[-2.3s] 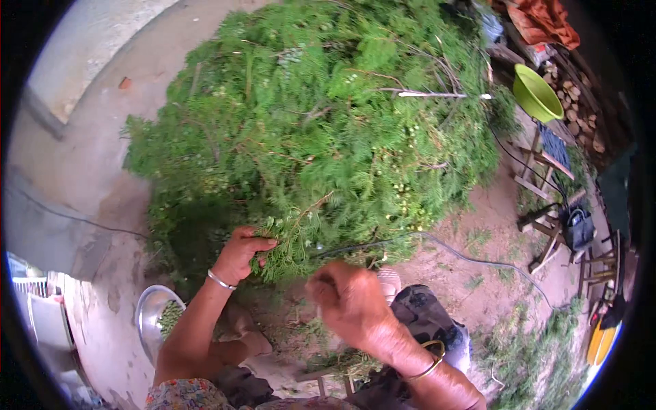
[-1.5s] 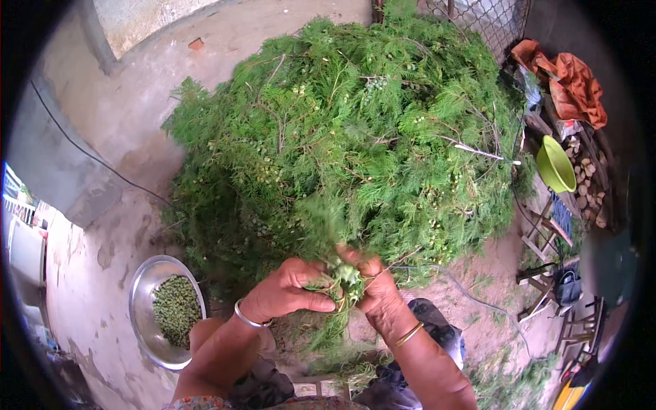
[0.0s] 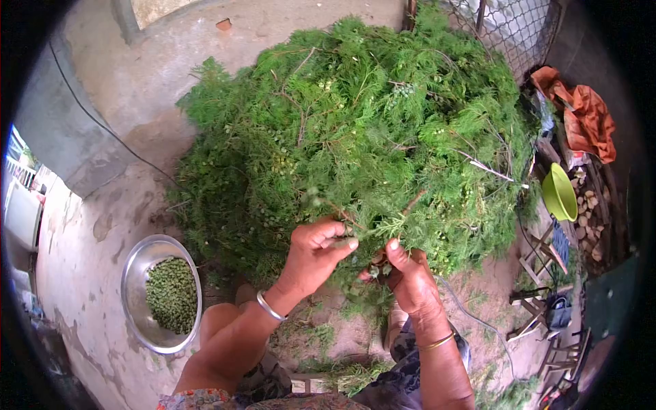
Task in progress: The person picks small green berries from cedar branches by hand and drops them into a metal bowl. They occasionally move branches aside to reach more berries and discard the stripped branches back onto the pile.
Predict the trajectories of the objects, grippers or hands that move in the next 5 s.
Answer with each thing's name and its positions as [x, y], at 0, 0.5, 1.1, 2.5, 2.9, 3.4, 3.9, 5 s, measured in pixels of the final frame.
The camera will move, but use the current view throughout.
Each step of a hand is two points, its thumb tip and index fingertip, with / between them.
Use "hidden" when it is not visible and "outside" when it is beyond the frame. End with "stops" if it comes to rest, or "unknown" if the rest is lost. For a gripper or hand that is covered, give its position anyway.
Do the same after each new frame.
cedar sprig with berries: [383, 236] [392, 244] [415, 240] [404, 249] [404, 250] [421, 251] [413, 255] [418, 261]
left hand: [352, 243]/[343, 244] [368, 263]/[357, 258] [339, 236]/[343, 233] [339, 235]/[343, 220] [344, 245]/[341, 224] [293, 199]/[301, 210] [356, 247]/[356, 247] [354, 255]/[352, 257]
right hand: [395, 237]/[381, 257] [388, 246]/[385, 242] [453, 223]/[440, 228] [433, 227]/[417, 236] [436, 227]/[422, 235] [455, 230]/[443, 236] [442, 233]/[428, 241] [433, 238]/[424, 246]

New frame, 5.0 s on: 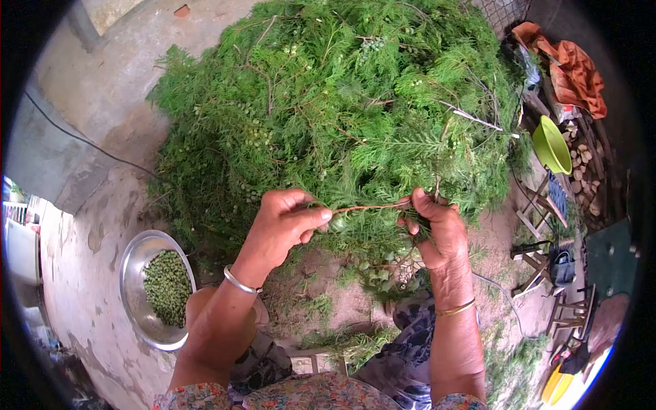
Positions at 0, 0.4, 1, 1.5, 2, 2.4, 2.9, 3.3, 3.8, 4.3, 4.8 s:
cedar sprig with berries: [402, 215] [413, 203] [398, 210] [402, 213] [410, 220] [385, 224] [373, 224] [375, 225] [377, 228] [384, 243] [366, 216]
handful of green berries: hidden [265, 186] hidden hidden [333, 240] hidden hidden hidden hidden [355, 241] [334, 228]
left hand: [328, 215]/[327, 218] [267, 172]/[271, 180] [334, 198]/[334, 195] [333, 208]/[334, 212] [334, 230]/[345, 225] [367, 245]/[362, 238] [365, 242]/[362, 244] [365, 243]/[356, 228] [367, 239]/[364, 234] [354, 224]/[362, 237] [343, 207]/[343, 217]
right hand: [417, 188]/[408, 197] [442, 182]/[428, 188] [415, 189]/[406, 198] [418, 186]/[408, 195] [440, 181]/[416, 181] [408, 182]/[363, 193] [392, 187]/[349, 203] [399, 186]/[362, 197] [398, 187]/[356, 196] [415, 188]/[376, 194] [344, 227]/[347, 220]

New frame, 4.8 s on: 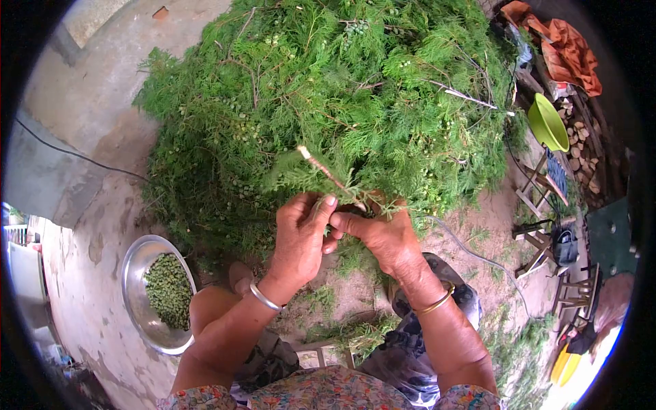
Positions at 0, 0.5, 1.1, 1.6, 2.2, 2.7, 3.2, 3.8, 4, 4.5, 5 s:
cedar sprig with berries: [357, 205] [373, 219] [361, 210] [369, 208] [369, 213] [378, 216] [400, 247] [414, 257] [422, 266] [433, 269] [447, 285]
handful of green berries: [322, 220] [305, 210] hidden hidden hidden [355, 230] [172, 212] hidden hidden hidden hidden
left hand: [331, 197]/[332, 208] [303, 185]/[307, 187] [318, 183]/[323, 196] [327, 192]/[329, 198] [367, 237]/[357, 218] [352, 233]/[359, 233] [175, 195]/[177, 195] [276, 312]/[270, 286] [367, 309]/[355, 264] [422, 279]/[406, 286] [388, 274]/[385, 274]
right hand: [334, 219]/[336, 210] [358, 191]/[355, 198] [346, 197]/[342, 201] [346, 202]/[346, 205] [385, 172]/[366, 183] [396, 166]/[368, 187] [443, 164]/[426, 189] [460, 176]/[450, 200] [463, 187]/[452, 215] [456, 222]/[416, 224] [447, 255]/[443, 259]

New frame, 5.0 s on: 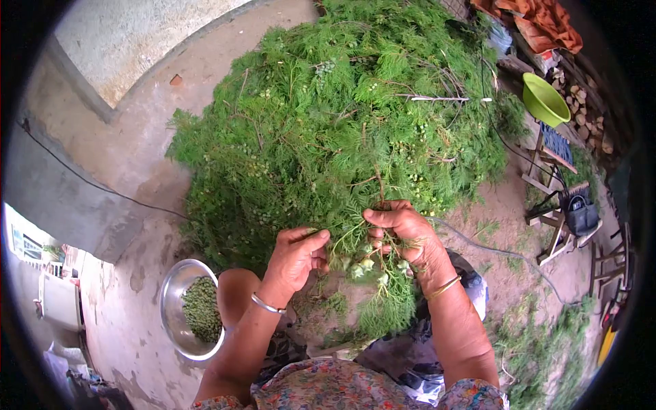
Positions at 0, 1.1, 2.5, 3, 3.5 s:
cedar sprig with berries: [377, 241] [382, 216] [371, 237] [382, 219] [377, 221]
handful of green berries: hidden [328, 269] [343, 257] [310, 251] hidden
left hand: [326, 236]/[327, 237] [336, 281]/[335, 268] [348, 251]/[348, 240] [309, 246]/[314, 238] [349, 255]/[346, 248]
right hand: [366, 213]/[369, 219] [383, 181]/[385, 188] [368, 199]/[372, 206] [390, 181]/[393, 190] [381, 183]/[382, 193]

